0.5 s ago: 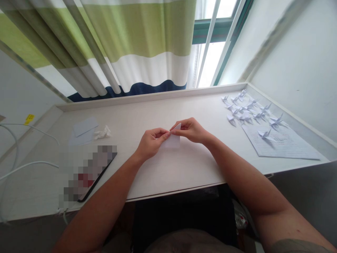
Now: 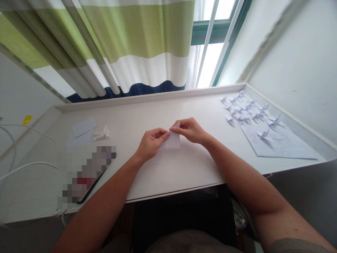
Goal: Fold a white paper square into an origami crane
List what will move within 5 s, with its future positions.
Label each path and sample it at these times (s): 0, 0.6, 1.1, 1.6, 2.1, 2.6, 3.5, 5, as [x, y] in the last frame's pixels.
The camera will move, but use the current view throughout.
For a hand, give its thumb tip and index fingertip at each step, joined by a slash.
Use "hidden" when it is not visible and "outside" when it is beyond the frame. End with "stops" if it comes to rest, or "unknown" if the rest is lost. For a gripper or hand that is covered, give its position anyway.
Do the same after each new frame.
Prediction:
white paper square: [173, 140] [172, 139] [174, 139] [175, 137] [178, 134] [178, 133] [183, 128] [174, 137]
left hand: [172, 134]/[170, 136] [172, 133]/[169, 137] [173, 133]/[170, 137] [172, 133]/[171, 135] [173, 134]/[171, 137] [170, 133]/[170, 137] [169, 131]/[168, 136] [173, 129]/[180, 133]
right hand: [170, 129]/[172, 134] [187, 109]/[180, 119] [177, 116]/[179, 130] [171, 125]/[174, 131] [170, 131]/[173, 134] [170, 130]/[172, 133] [177, 123]/[180, 126] [174, 131]/[178, 131]

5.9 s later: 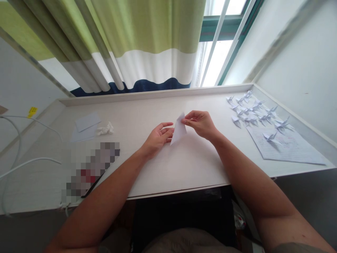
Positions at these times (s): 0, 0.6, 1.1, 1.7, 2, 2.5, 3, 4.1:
white paper square: [179, 131] [175, 126] [178, 131] [178, 133] [172, 124] [174, 123] [174, 121] [172, 123]
left hand: [176, 128]/[173, 125] [167, 125]/[153, 111] [174, 129]/[164, 117] [174, 130]/[166, 119] [171, 126]/[161, 114] [170, 126]/[166, 118] [167, 125]/[163, 119] [165, 124]/[163, 122]
right hand: [180, 121]/[185, 122] [182, 118]/[188, 121] [178, 124]/[179, 127] [179, 121]/[185, 127] [180, 123]/[178, 116] [182, 123]/[180, 120] [185, 118]/[182, 116] [180, 121]/[181, 120]

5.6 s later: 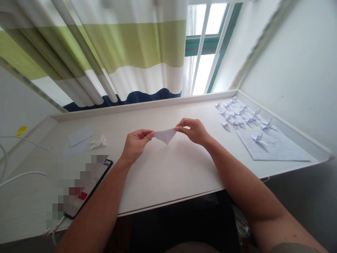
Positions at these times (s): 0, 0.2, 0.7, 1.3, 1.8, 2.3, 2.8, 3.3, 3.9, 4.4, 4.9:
white paper square: [166, 136] [165, 136] [167, 135] [168, 135] [171, 137] [170, 140] [169, 143] [169, 145] [170, 145] [169, 142] [168, 135]
left hand: [157, 133]/[154, 133] [157, 134]/[154, 133] [158, 133]/[155, 135] [158, 136]/[154, 134] [158, 141]/[159, 146] [159, 139]/[158, 142] [165, 139]/[163, 139] [165, 139]/[165, 138] [165, 138]/[162, 142] [163, 138]/[162, 140] [160, 139]/[160, 139]
right hand: [173, 128]/[176, 130] [173, 129]/[176, 131] [175, 125]/[176, 128] [176, 125]/[178, 127] [177, 125]/[179, 128] [176, 130]/[175, 131] [166, 140]/[167, 144] [163, 142]/[166, 145] [163, 142]/[167, 146] [165, 141]/[166, 144] [171, 138]/[171, 136]

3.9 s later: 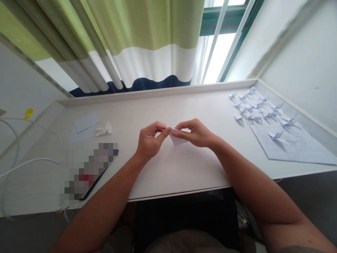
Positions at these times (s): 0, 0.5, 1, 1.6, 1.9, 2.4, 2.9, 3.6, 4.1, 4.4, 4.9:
white paper square: [177, 137] [177, 134] [176, 126] [174, 130] [174, 132] [174, 134] [174, 134] [174, 133] [174, 135] [174, 130] [176, 132]
left hand: [173, 130]/[169, 133] [171, 129]/[170, 132] [168, 130]/[168, 129] [171, 136]/[172, 132] [174, 137]/[176, 133] [175, 137]/[175, 136] [175, 138]/[176, 137] [173, 133]/[174, 133] [173, 133]/[173, 133] [167, 130]/[169, 130] [171, 132]/[172, 131]
right hand: [171, 134]/[174, 138] [172, 132]/[173, 136] [180, 130]/[179, 127] [179, 133]/[176, 131] [178, 136]/[175, 134] [178, 136]/[175, 136] [176, 136]/[174, 138] [176, 134]/[175, 135] [175, 133]/[175, 133] [178, 127]/[178, 128] [178, 128]/[178, 128]

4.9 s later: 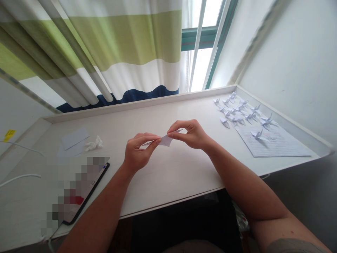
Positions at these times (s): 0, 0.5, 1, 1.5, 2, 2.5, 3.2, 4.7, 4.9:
white paper square: [165, 141] [166, 137] [169, 142] [173, 133] [171, 133] [167, 119] [169, 120] [165, 116] [169, 115]
left hand: [161, 141]/[161, 140] [159, 137]/[157, 137] [164, 138]/[163, 140] [161, 136]/[159, 139] [164, 133]/[162, 139] [163, 121]/[161, 126] [166, 122]/[163, 127] [157, 112]/[159, 127] [161, 110]/[162, 125]
right hand: [166, 137]/[167, 136] [172, 129]/[169, 127] [167, 131]/[168, 133] [178, 116]/[180, 121] [172, 117]/[174, 120] [172, 115]/[171, 123] [170, 121]/[172, 123] [176, 111]/[177, 109] [177, 110]/[177, 116]

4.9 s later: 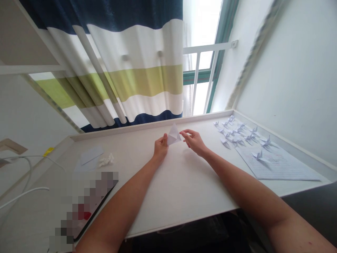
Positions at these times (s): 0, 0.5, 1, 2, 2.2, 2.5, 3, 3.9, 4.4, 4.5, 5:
white paper square: [174, 136] [181, 137] [175, 139] [176, 139] [175, 140] [175, 141] [177, 137] [175, 139] [175, 140] [175, 140] [176, 136]
left hand: [167, 132]/[168, 144] [181, 143]/[176, 136] [174, 137]/[174, 139] [171, 140]/[171, 138] [167, 139]/[171, 138] [172, 139]/[170, 135] [172, 136]/[169, 135] [175, 138]/[171, 133] stops
right hand: [180, 132]/[181, 137] [179, 139]/[180, 129] [178, 142]/[177, 138] [181, 138]/[180, 136] [183, 136]/[180, 138] [179, 140]/[179, 137] [180, 134]/[181, 132] [178, 136]/[176, 134] [177, 139]/[175, 135] [177, 139]/[175, 133] [183, 133]/[184, 126]

